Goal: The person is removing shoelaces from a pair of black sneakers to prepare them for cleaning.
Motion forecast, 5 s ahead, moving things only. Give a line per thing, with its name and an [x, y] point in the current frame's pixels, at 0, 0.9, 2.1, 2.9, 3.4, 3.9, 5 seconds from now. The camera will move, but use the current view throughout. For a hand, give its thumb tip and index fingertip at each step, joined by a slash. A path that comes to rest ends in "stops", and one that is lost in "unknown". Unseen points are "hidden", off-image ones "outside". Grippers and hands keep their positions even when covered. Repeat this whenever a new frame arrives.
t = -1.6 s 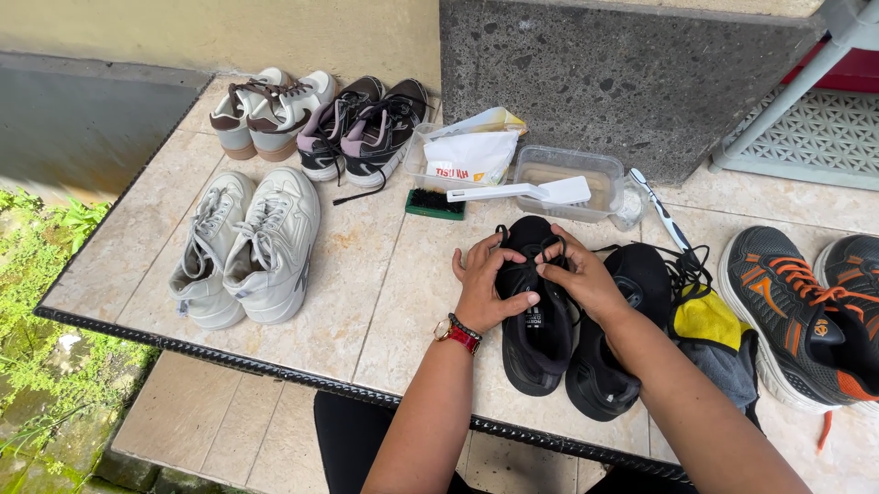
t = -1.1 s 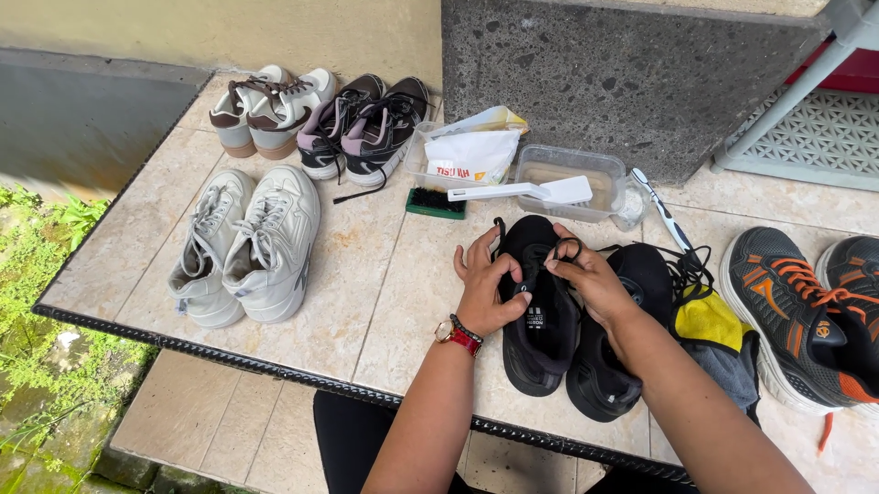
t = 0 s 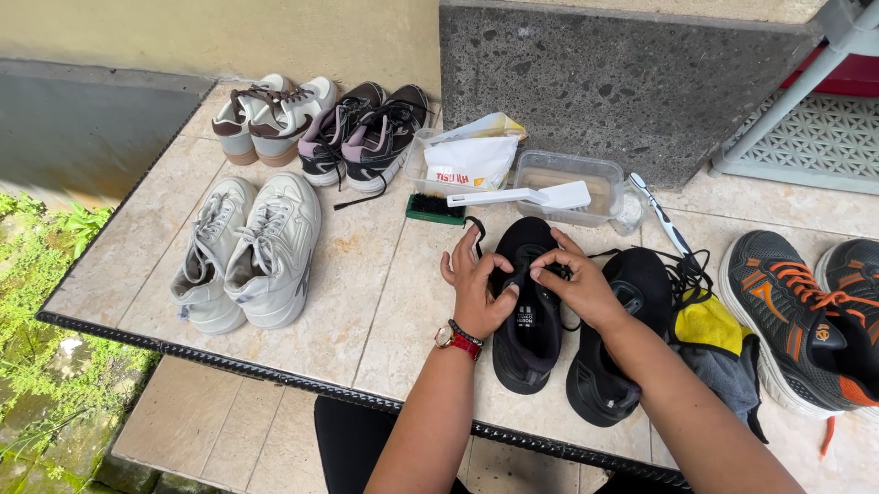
black shoelace: [529, 263] [528, 264] [532, 263] [558, 256] [533, 264] [553, 260] [530, 262]
left hand: [517, 289]/[508, 274] [512, 293]/[502, 290] [507, 291]/[505, 292] stops
right hand: [532, 273]/[531, 265] [535, 271]/[531, 267] [528, 273]/[534, 258] [592, 246]/[594, 257] [529, 272]/[533, 257] [569, 254]/[569, 260] [533, 268]/[532, 263]

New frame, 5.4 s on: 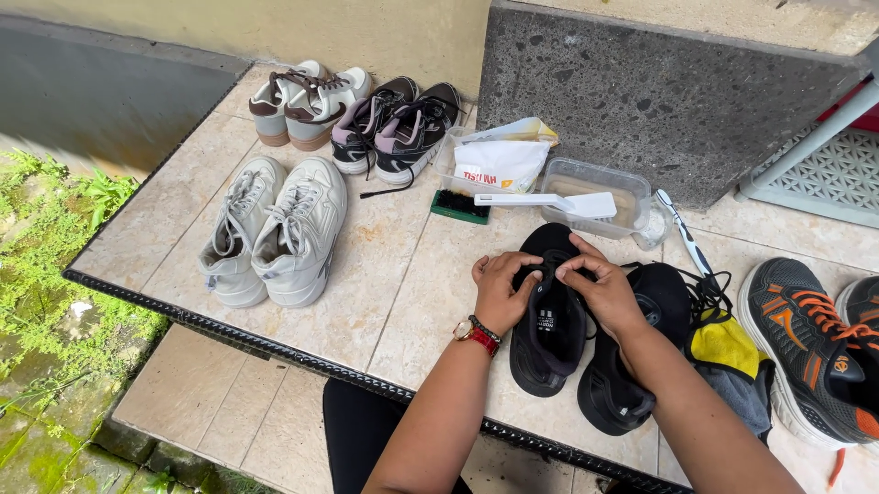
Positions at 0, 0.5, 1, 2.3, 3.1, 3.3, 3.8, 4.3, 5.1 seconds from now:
left hand: [541, 273]/[541, 260] [556, 293]/[544, 264] [547, 305]/[538, 271] [539, 271]/[537, 264] [546, 271]/[545, 265] [544, 270]/[544, 264] [545, 271]/[547, 267] [547, 269]/[548, 266] [545, 299]/[558, 272]

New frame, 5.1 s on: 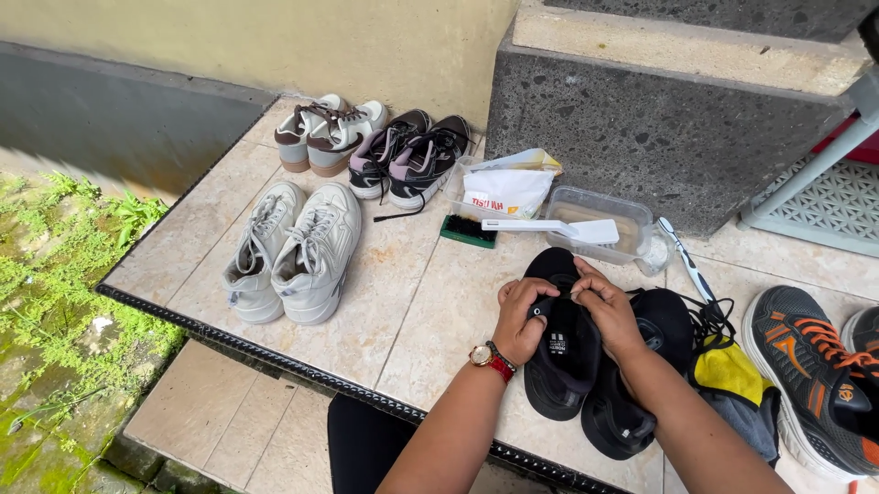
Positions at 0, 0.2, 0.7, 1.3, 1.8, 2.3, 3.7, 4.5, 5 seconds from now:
black shoelace: [567, 292] [561, 293] [559, 293] [558, 293] [566, 291] [562, 288] [550, 286] stops
left hand: [546, 320]/[558, 294] [544, 319]/[557, 293] [542, 318]/[544, 293] [545, 318]/[546, 293] [547, 318]/[563, 289] [549, 305]/[551, 274] [543, 292]/[543, 277] stops
right hand: [571, 294]/[566, 293] [563, 298]/[558, 294] [563, 297]/[560, 294] [563, 298]/[560, 294] [571, 293]/[568, 291] [570, 294]/[564, 288] [553, 286]/[540, 285] stops

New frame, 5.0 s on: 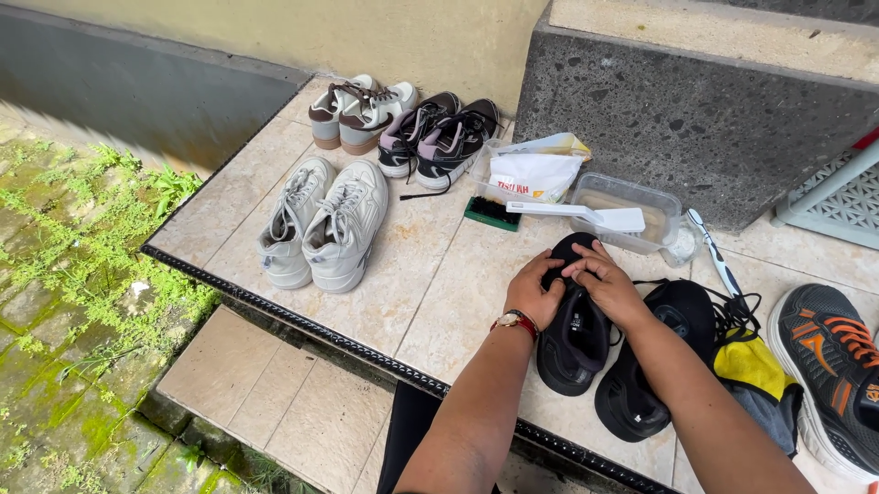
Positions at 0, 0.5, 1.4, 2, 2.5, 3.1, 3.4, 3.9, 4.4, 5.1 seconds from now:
black shoelace: [569, 276] [569, 275] [568, 276] [578, 275] [588, 272] [588, 272] [578, 273] [600, 280] [587, 272] [595, 277]
left hand: [560, 282]/[564, 263] [561, 282]/[564, 263] [561, 282]/[563, 263] [565, 277]/[563, 261] [582, 279]/[564, 261] [568, 277]/[571, 253] [552, 274]/[560, 253] [576, 282]/[581, 269] [562, 279]/[570, 278] [580, 284]/[584, 272]
right hand: [575, 275]/[564, 274] [574, 275]/[564, 274] [575, 274]/[563, 273] [585, 285]/[584, 268] [590, 269]/[592, 267] [597, 269]/[597, 266] [581, 273]/[589, 267] [617, 249]/[610, 248] [592, 281]/[591, 252] [588, 272]/[595, 276]

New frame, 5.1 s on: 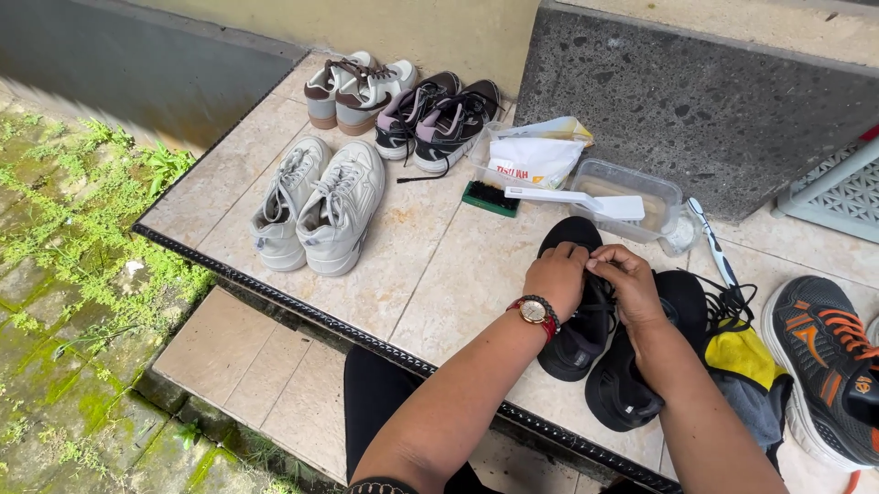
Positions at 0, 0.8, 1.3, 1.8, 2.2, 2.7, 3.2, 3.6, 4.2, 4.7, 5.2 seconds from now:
left hand: [578, 274]/[583, 262] [595, 241]/[592, 233] [583, 289]/[585, 251] [548, 278]/[562, 255] [574, 267]/[574, 258] [568, 265]/[575, 257] [581, 263]/[580, 262] [577, 266]/[575, 252] [576, 257]/[574, 259] stops
right hand: [587, 261]/[593, 266] [614, 247]/[611, 256] [596, 252]/[611, 250] [597, 279]/[603, 236] [592, 276]/[596, 238] [599, 280]/[595, 242] [597, 277]/[594, 244] stops

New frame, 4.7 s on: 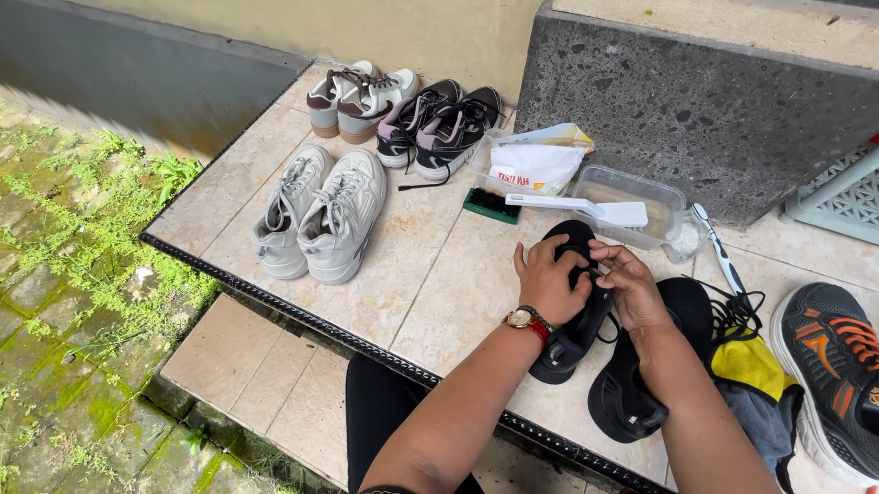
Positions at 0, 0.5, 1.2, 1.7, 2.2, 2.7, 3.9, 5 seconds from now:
left hand: [584, 276]/[580, 267] [580, 270]/[573, 270] [584, 276]/[577, 275] [585, 272]/[576, 268] [562, 260]/[558, 258] [569, 262]/[565, 264] [585, 276]/[574, 270] [577, 267]/[570, 266]

